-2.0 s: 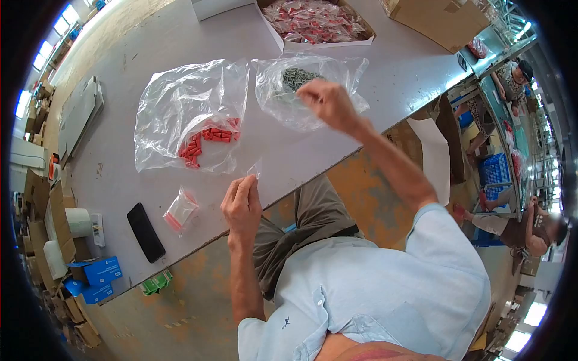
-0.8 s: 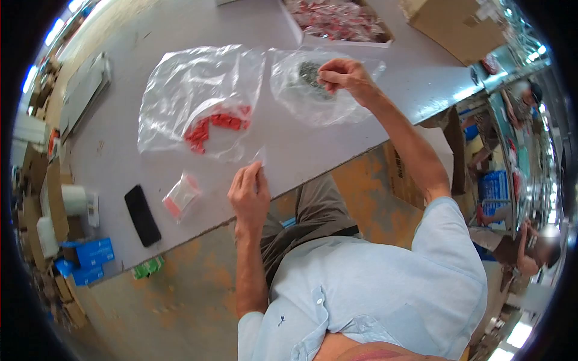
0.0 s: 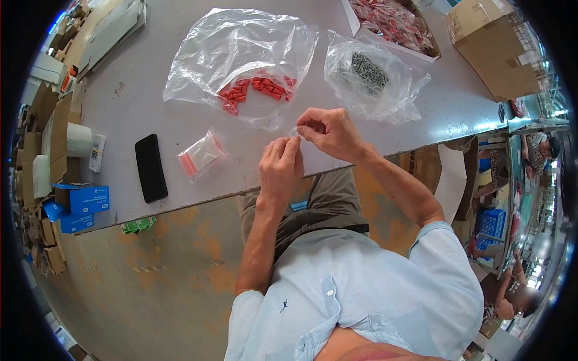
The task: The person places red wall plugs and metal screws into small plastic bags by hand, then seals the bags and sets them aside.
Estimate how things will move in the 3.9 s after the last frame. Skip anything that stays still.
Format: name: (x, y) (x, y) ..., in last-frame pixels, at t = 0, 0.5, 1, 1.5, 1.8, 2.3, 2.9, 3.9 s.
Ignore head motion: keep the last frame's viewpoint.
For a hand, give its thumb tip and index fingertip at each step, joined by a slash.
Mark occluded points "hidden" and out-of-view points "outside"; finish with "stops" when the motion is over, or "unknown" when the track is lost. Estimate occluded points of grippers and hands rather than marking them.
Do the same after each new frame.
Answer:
small clear zip bag: (294, 134) (300, 131) (300, 132) (296, 133) (296, 133) (281, 134) (272, 134) (269, 133)
red wall plug: hidden hidden hidden hidden hidden hidden (252, 97) (270, 134)
left hand: (294, 145)/(297, 137) (294, 142)/(295, 137) (295, 142)/(296, 137) (291, 143)/(293, 137) (293, 145)/(296, 137) (278, 146)/(277, 141) (270, 148)/(268, 140) (270, 148)/(269, 141)
right hand: (302, 128)/(301, 124) (369, 68)/(369, 64) (368, 72)/(366, 68) (359, 81)/(358, 77) (306, 134)/(306, 131) (288, 108)/(288, 102) (254, 99)/(257, 94) (260, 96)/(254, 89)

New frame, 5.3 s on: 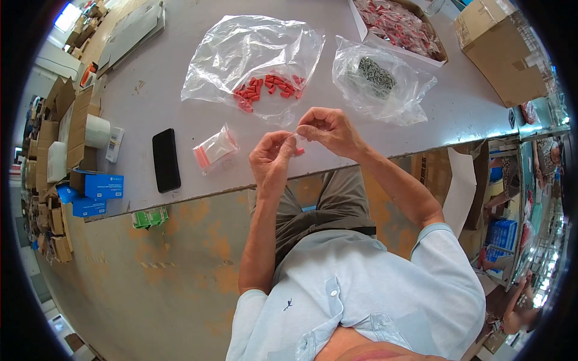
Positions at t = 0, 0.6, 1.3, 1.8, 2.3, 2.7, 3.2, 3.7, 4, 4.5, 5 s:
small clear zip bag: (297, 144) (302, 144) (302, 144) (306, 145) (310, 145) (312, 146) (319, 154) (333, 163) (333, 162) (342, 169) (402, 44)
red wall plug: (299, 152) (303, 151) (304, 151) (307, 149) (311, 149) (313, 150) (319, 158) (332, 166) (331, 164) (340, 171) (399, 48)
left hand: (293, 139)/(291, 131) (300, 139)/(298, 136) (294, 141)/(293, 139) (298, 143)/(297, 140) (305, 143)/(303, 139) (309, 143)/(307, 143) (312, 151)/(310, 151) (324, 156)/(323, 154) (323, 151)/(323, 149) (339, 161)/(336, 159) (301, 139)/(302, 135)
right hand: (300, 130)/(299, 128) (306, 134)/(306, 131) (311, 136)/(309, 134) (308, 141)/(307, 138) (313, 137)/(312, 136) (317, 138)/(315, 136) (325, 152)/(324, 149) (339, 160)/(340, 160) (341, 158)/(340, 159) (346, 164)/(344, 165) (414, 45)/(410, 40)

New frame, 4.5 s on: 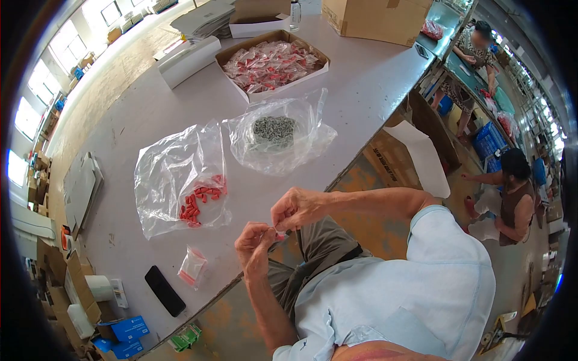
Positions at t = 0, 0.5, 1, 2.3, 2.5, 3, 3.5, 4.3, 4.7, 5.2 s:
small clear zip bag: (280, 235) (266, 96) (264, 75) hidden hidden hidden hidden hidden hidden hidden
red wall plug: (280, 237) (266, 101) hidden hidden hidden hidden hidden hidden hidden hidden
left hand: (274, 231)/(271, 230) (241, 229)/(239, 226) (260, 192)/(256, 180) (255, 184)/(254, 176) (259, 191)/(255, 180) (274, 348)/(276, 349) (199, 280)/(194, 275) (204, 279)/(195, 274) (203, 277)/(192, 273) (202, 278)/(190, 274)
right hand: (280, 229)/(281, 230) (275, 89)/(270, 86) (268, 85)/(263, 69) (281, 38)/(277, 34) (258, 77)/(254, 77) (207, 242)/(202, 241) (196, 256)/(197, 250) (193, 251)/(194, 248) (194, 246)/(195, 246) (193, 229)/(194, 229)

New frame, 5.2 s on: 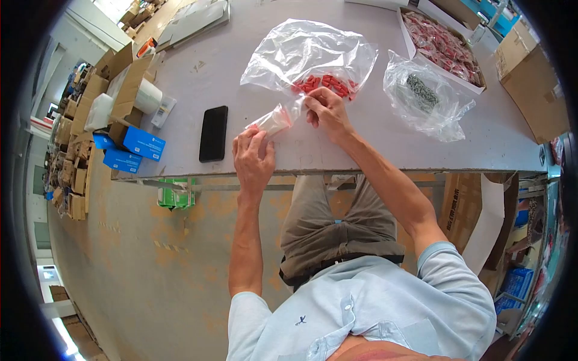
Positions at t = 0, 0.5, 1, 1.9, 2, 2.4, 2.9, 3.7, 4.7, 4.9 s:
small clear zip bag with red strip: (296, 107) (329, 113) (330, 118) (322, 123) (327, 129) (334, 128) (335, 121) (336, 118) (338, 130) (335, 129)
small clear zip bag with red strip: hidden hidden (318, 119) (300, 109) (302, 111) (297, 108) stops
left hand: (269, 144)/(263, 132) (320, 126)/(326, 128) (321, 124)/(317, 128) (294, 111)/(290, 115) (294, 111)/(288, 112) (284, 92)/(272, 88) (326, 123)/(335, 128) (326, 128)/(322, 129) (336, 132)/(331, 134) (334, 133)/(331, 133)
right hand: (306, 98)/(305, 99) (347, 107)/(347, 108) (344, 116)/(342, 108) (339, 116)/(336, 112) (343, 123)/(340, 118) (347, 123)/(345, 119) (348, 114)/(345, 108) (350, 120)/(353, 116) (343, 130)/(340, 130) (340, 131)/(340, 133)

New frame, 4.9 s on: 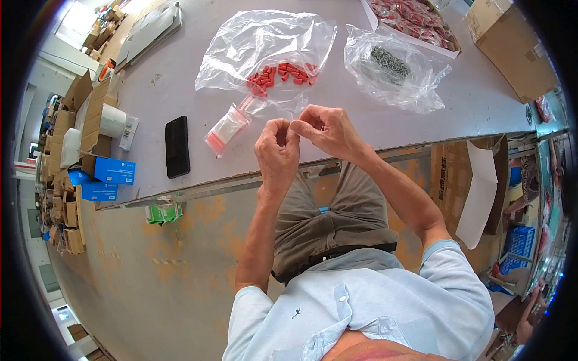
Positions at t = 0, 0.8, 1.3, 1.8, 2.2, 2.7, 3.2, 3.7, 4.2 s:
small clear zip bag with red strip: (294, 121) (303, 123) (308, 127) (309, 133) (312, 131) (311, 127) (314, 129) stops
left hand: (293, 125)/(291, 126) (300, 129)/(296, 129) (303, 127)/(301, 127) (305, 136)/(305, 137) (305, 130)/(304, 135) (308, 132)/(307, 133) (310, 132)/(310, 133) (308, 126)/(307, 130) (314, 133)/(312, 135)
right hand: (300, 122)/(301, 124) (308, 126)/(310, 125) (311, 129)/(312, 127) (314, 138)/(316, 140) (316, 135)/(318, 134) (316, 126)/(315, 136) (317, 127)/(316, 139) (318, 129)/(320, 131) (321, 129)/(322, 136)

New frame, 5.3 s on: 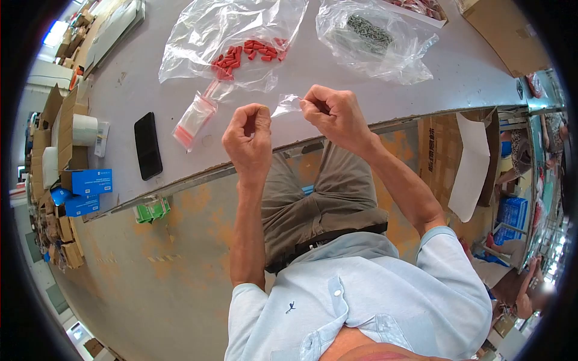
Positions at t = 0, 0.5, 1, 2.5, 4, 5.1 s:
small clear zip bag with red strip: (286, 106) (292, 106) (301, 109) (300, 98) (289, 92) (268, 92)
left hand: (265, 108)/(263, 111) (289, 122)/(290, 110) (301, 124)/(301, 116) (293, 109)/(293, 104) (288, 103)/(286, 97) (272, 105)/(269, 98)
right hand: (303, 103)/(309, 109) (302, 108)/(307, 111) (307, 104)/(313, 107) (371, 30)/(373, 26) (299, 87)/(295, 86) (283, 64)/(279, 57)

